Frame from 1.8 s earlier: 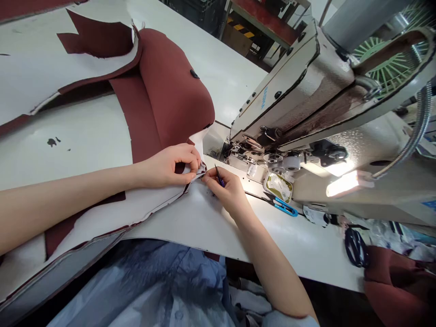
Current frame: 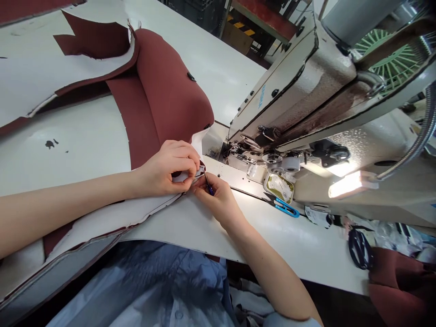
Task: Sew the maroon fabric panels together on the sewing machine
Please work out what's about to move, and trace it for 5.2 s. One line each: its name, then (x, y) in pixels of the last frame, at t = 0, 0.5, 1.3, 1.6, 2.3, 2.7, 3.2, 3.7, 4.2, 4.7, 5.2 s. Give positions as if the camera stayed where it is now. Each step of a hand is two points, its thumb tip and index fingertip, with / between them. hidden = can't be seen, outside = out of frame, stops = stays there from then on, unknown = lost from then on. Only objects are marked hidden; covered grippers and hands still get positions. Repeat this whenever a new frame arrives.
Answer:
maroon and white fabric seat cover: (140, 129) (140, 130) (141, 128) (139, 132) (141, 122) (144, 120) stops
purple thread snips: (209, 186) (208, 187) (207, 189) (239, 202) (294, 203) (288, 203) (298, 211) (257, 204) (252, 197) stops
small white label: hidden hidden hidden hidden hidden hidden (284, 190) (229, 195) (225, 193) (225, 195) (225, 197)
left hand: (190, 174)/(187, 180) (191, 176)/(188, 181) (189, 177)/(189, 182) (196, 182)/(194, 186) (209, 169)/(203, 172) (221, 207)/(216, 210) (229, 223)/(223, 224) (232, 200)/(215, 198) (230, 185)/(208, 195) (223, 192)/(204, 198) (224, 192)/(204, 198)
right hand: (194, 189)/(198, 192) (195, 191)/(198, 192) (191, 187)/(197, 191) (225, 199)/(224, 202) (294, 200)/(291, 200) (287, 198)/(285, 198) (295, 202)/(288, 199) (235, 200)/(230, 202) (230, 199)/(231, 196) (229, 195)/(229, 198) (229, 198)/(233, 200)

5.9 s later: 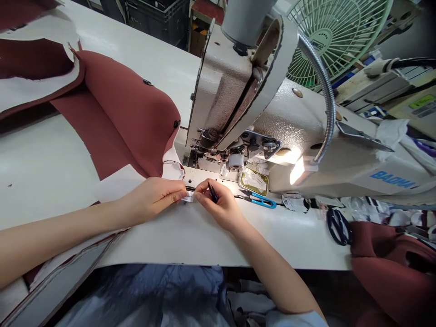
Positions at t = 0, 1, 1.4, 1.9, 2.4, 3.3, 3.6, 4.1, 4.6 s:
maroon and white fabric seat cover: (97, 134) (95, 132) (88, 129) (91, 127) (93, 128) (94, 129) (94, 128) (91, 126) (84, 117)
purple thread snips: (213, 193) (183, 177) (179, 170) (185, 170) (190, 167) (190, 169) (189, 168) (187, 167) (191, 165)
small white label: (189, 195) (150, 176) (144, 171) hidden hidden hidden hidden hidden hidden
left hand: (185, 192)/(170, 203) (152, 174)/(146, 181) (145, 169)/(142, 175) (156, 163)/(153, 168) (163, 163)/(156, 170) (167, 168)/(158, 172) (166, 162)/(159, 168) (163, 160)/(154, 167) (169, 162)/(159, 165)
right hand: (194, 194)/(197, 198) (173, 182)/(173, 174) (170, 179)/(166, 168) (168, 173)/(171, 173) (167, 168)/(177, 170) (168, 169)/(181, 173) (170, 168)/(176, 169) (169, 165)/(179, 175) (171, 162)/(185, 174)

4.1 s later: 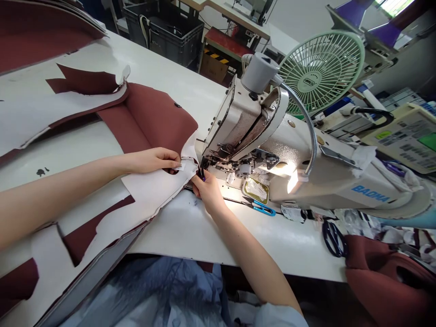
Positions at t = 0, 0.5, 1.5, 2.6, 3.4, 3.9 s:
maroon and white fabric seat cover: (128, 134) (125, 126) (137, 138) (146, 145) stops
purple thread snips: (202, 174) (205, 172) (218, 187) (217, 194) stops
left hand: (183, 166)/(173, 171) (188, 168)/(178, 170) (193, 182)/(184, 177) (198, 185)/(195, 190) (199, 186)/(192, 187) (198, 185)/(191, 186)
right hand: (188, 170)/(194, 179) (190, 168)/(199, 179) (207, 185)/(212, 186) (210, 191)/(214, 192) (210, 193)/(209, 195) (208, 192)/(207, 194)

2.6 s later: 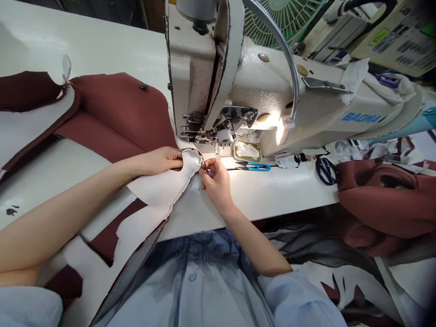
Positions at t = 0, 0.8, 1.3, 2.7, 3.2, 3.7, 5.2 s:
maroon and white fabric seat cover: (106, 144) (108, 144) (108, 145) (106, 145) (65, 143) (86, 141) (87, 152)
purple thread snips: (208, 169) (210, 170) (209, 170) (210, 169) (183, 160) (187, 152) (187, 162)
left hand: (185, 167)/(185, 173) (187, 167)/(180, 170) (186, 167)/(180, 170) (185, 165)/(177, 170) (141, 159)/(137, 144) (167, 161)/(177, 153) (161, 174)/(175, 171)
right hand: (200, 169)/(205, 168) (201, 171)/(202, 173) (199, 170)/(199, 171) (199, 170)/(200, 171) (178, 163)/(180, 168) (179, 152)/(179, 158) (180, 166)/(184, 171)

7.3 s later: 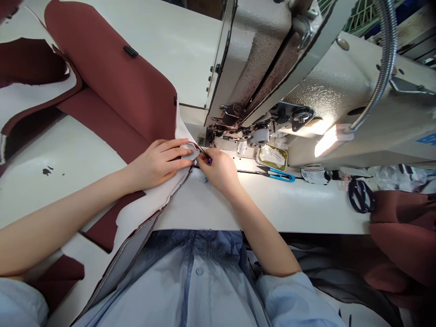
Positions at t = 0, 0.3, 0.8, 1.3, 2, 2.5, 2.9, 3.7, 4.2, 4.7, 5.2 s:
maroon and white fabric seat cover: (113, 129) (114, 130) (114, 130) (114, 129) (114, 130) (114, 129) (115, 128) (125, 121) (134, 122) stops
purple thread snips: (207, 158) (206, 157) (206, 157) (205, 158) (240, 174) (258, 187) stops
left hand: (180, 164)/(191, 165) (179, 164)/(192, 163) (179, 167)/(194, 164) (182, 168)/(196, 167) (182, 165)/(197, 168) (181, 166)/(193, 171) (198, 149)/(199, 149) (203, 131)/(197, 134) (209, 130)/(207, 136) stops
right hand: (201, 158)/(201, 164) (200, 158)/(200, 164) (202, 158)/(201, 164) (201, 158)/(201, 164) (236, 176)/(238, 172) (189, 178)/(190, 173) (191, 173)/(189, 173) (205, 162)/(201, 159) (211, 162)/(205, 159) stops

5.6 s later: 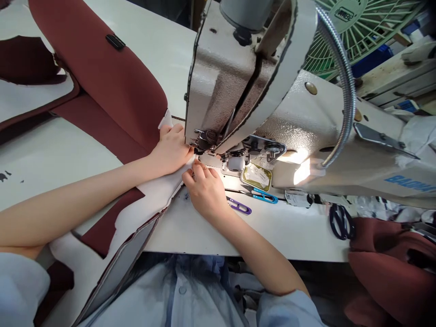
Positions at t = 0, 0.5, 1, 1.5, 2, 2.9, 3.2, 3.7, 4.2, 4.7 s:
left hand: (191, 146)/(189, 149) (195, 146)/(191, 147) (188, 149)/(190, 149) (187, 165)/(193, 161) (189, 162)/(193, 160) (186, 160)/(192, 159) (187, 156)/(190, 157) (188, 153)/(192, 154) (188, 156)/(191, 156) (186, 152)/(184, 144)
right hand: (191, 179)/(186, 177) (193, 177)/(188, 175) (194, 174)/(190, 171) (194, 172)/(190, 164) (192, 172)/(189, 166) (194, 172)/(191, 162) (193, 172)/(191, 162) (196, 171)/(194, 159) stops

